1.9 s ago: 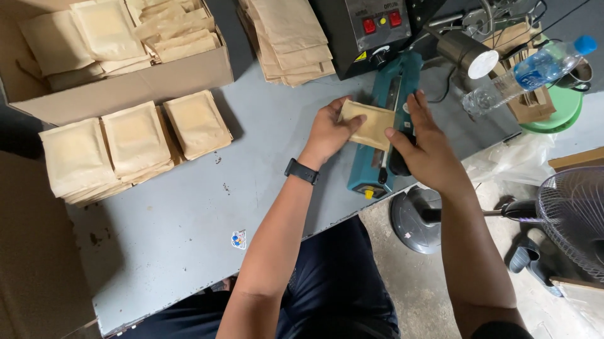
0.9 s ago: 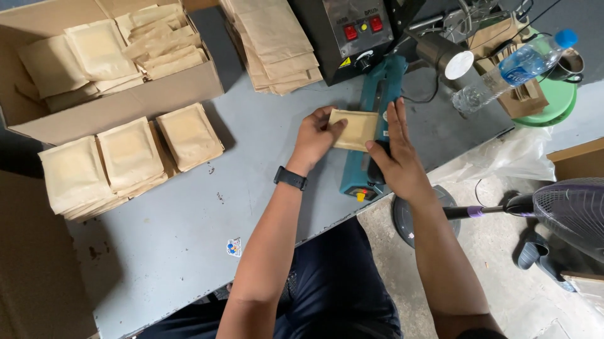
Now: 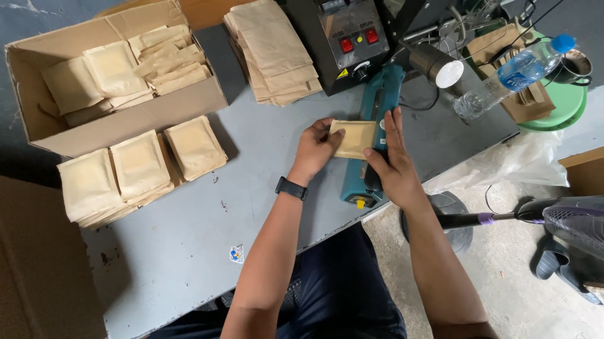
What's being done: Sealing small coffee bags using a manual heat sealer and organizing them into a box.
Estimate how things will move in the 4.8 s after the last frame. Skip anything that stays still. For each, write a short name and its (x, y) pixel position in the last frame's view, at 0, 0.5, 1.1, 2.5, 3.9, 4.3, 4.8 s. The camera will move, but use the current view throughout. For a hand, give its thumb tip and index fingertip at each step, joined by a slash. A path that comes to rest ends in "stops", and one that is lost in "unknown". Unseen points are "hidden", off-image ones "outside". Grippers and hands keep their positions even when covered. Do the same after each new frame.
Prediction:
kraft paper coffee bag: (354, 139) (353, 139) (353, 139) (353, 138) (353, 138) (353, 139) (344, 128)
teal heat sealer with black-handled lever: (381, 134) (382, 133) (387, 133) (392, 132) (390, 132) (390, 133) (396, 130)
left hand: (343, 130)/(336, 121) (342, 130)/(337, 122) (343, 130)/(337, 122) (345, 132)/(339, 124) (345, 132)/(338, 123) (343, 134)/(338, 125) (331, 128)/(328, 118)
right hand: (368, 150)/(388, 113) (367, 150)/(388, 113) (369, 150)/(392, 113) (371, 148)/(393, 113) (371, 148)/(392, 113) (372, 148)/(393, 114) (387, 137)/(398, 106)

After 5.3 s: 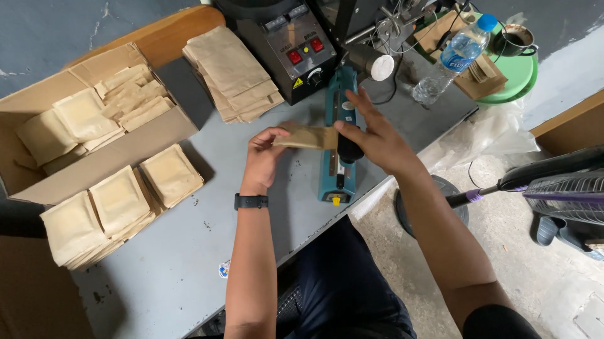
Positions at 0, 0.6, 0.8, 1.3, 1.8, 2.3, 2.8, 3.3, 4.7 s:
left hand: (292, 139)/(290, 136) (302, 147)/(310, 133) (305, 145)/(307, 134) (305, 142)/(307, 131) (302, 142)/(304, 130) (304, 141)/(301, 122) (302, 139)/(293, 123) (299, 136)/(292, 128) (298, 137)/(294, 130)
right hand: (336, 125)/(347, 91) (338, 113)/(343, 93) (334, 117)/(341, 96) (327, 144)/(341, 105) (330, 151)/(340, 108) stops

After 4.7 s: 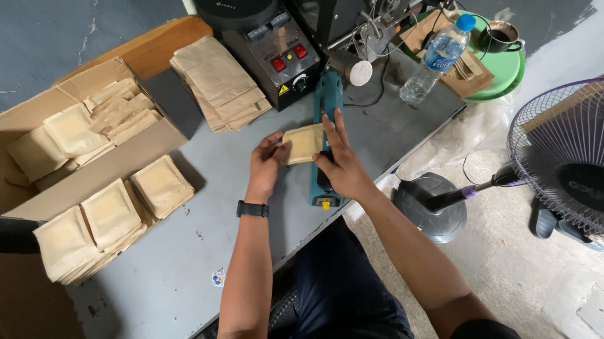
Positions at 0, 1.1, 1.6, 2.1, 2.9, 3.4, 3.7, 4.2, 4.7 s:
kraft paper coffee bag: (303, 144) (293, 139) (254, 190) (222, 185) (149, 192) (147, 151) (157, 154) (163, 168) (157, 188)
left hand: (286, 143)/(283, 135) (271, 149)/(266, 135) (225, 190)/(217, 165) (195, 189)/(184, 167) (113, 185)/(104, 173) (152, 177)/(145, 169) (165, 179)/(148, 166) (161, 179)/(159, 177) (108, 184)/(128, 185)
right hand: (317, 155)/(323, 115) (319, 137)/(325, 105) (259, 191)/(263, 158) (243, 182)/(244, 189) (169, 192)/(191, 200) (164, 160)/(173, 176) (169, 163)/(176, 176) (178, 163)/(186, 175) (173, 180)/(189, 191)

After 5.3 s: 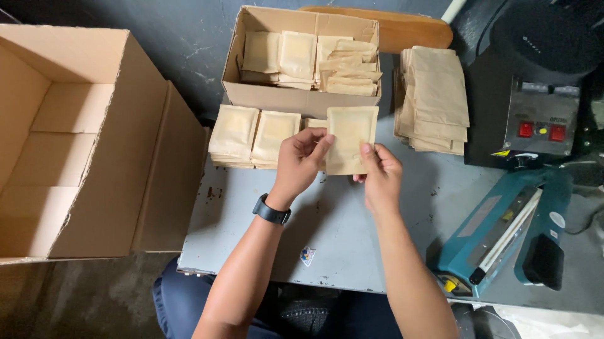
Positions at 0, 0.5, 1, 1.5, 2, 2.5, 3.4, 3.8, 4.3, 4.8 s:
kraft paper coffee bag: (351, 140) (374, 130) (375, 127) (362, 132) (375, 133) (343, 140) (326, 144) stops
left hand: (332, 137)/(334, 135) (328, 138)/(328, 128) (328, 141)/(328, 127) (342, 154)/(340, 129) (342, 157)/(341, 129) (303, 128)/(298, 112) (296, 126)/(291, 112) stops
right hand: (365, 145)/(357, 153) (382, 144)/(378, 137) (383, 143)/(384, 136) (375, 143)/(371, 142) (388, 142)/(383, 143) (356, 151)/(353, 142) (342, 149)/(346, 140) (338, 154)/(344, 146) (333, 153)/(342, 143) (333, 153)/(343, 143)

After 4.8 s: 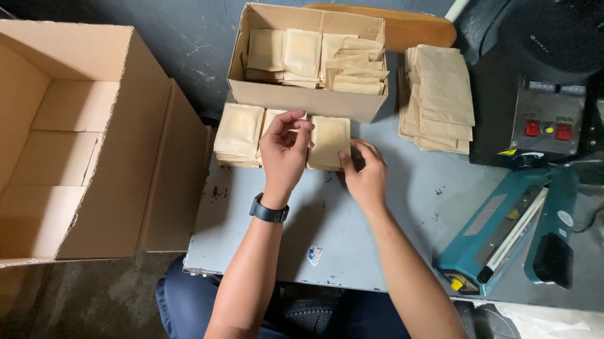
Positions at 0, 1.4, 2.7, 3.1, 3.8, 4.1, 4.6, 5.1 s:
kraft paper coffee bag: hidden hidden hidden hidden (352, 36) (394, 58) (374, 149) (365, 169)
left hand: (306, 126)/(304, 113) (315, 138)/(330, 117) (283, 128)/(286, 122) (295, 129)/(298, 122) (307, 134)/(311, 127) (320, 134)/(321, 124) (348, 148)/(354, 151) (354, 152)/(356, 157)
right hand: (340, 152)/(350, 141) (347, 153)/(355, 143) (343, 155)/(346, 149) (364, 102)/(365, 94) (377, 27)/(375, 25) (439, 52)/(436, 48) (406, 147)/(407, 142) (383, 152)/(378, 166)

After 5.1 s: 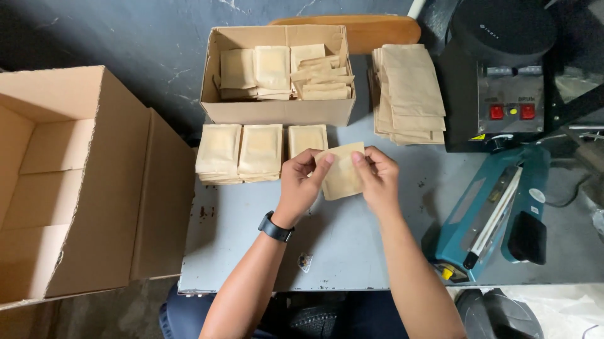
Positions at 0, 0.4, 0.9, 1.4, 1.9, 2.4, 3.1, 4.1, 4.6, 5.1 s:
kraft paper coffee bag: (342, 171) (344, 171) (347, 173) (352, 181) (379, 161) (381, 160) (378, 161) (372, 163) (366, 174) (366, 202)
left hand: (328, 157)/(331, 161) (325, 157)/(330, 168) (331, 161)/(335, 167) (338, 168)/(340, 177) (347, 174)/(342, 158) (328, 179)/(320, 151) (331, 170)/(316, 152) (337, 173)/(318, 153) (346, 178)/(340, 161) (347, 174)/(353, 165)
right hand: (357, 153)/(355, 167) (360, 153)/(360, 165) (365, 151)/(362, 159) (368, 153)/(371, 167) (407, 142)/(402, 137) (410, 143)/(408, 139) (406, 141)/(403, 140) (400, 142)/(393, 138) (396, 171)/(388, 181) (390, 276)/(386, 289)

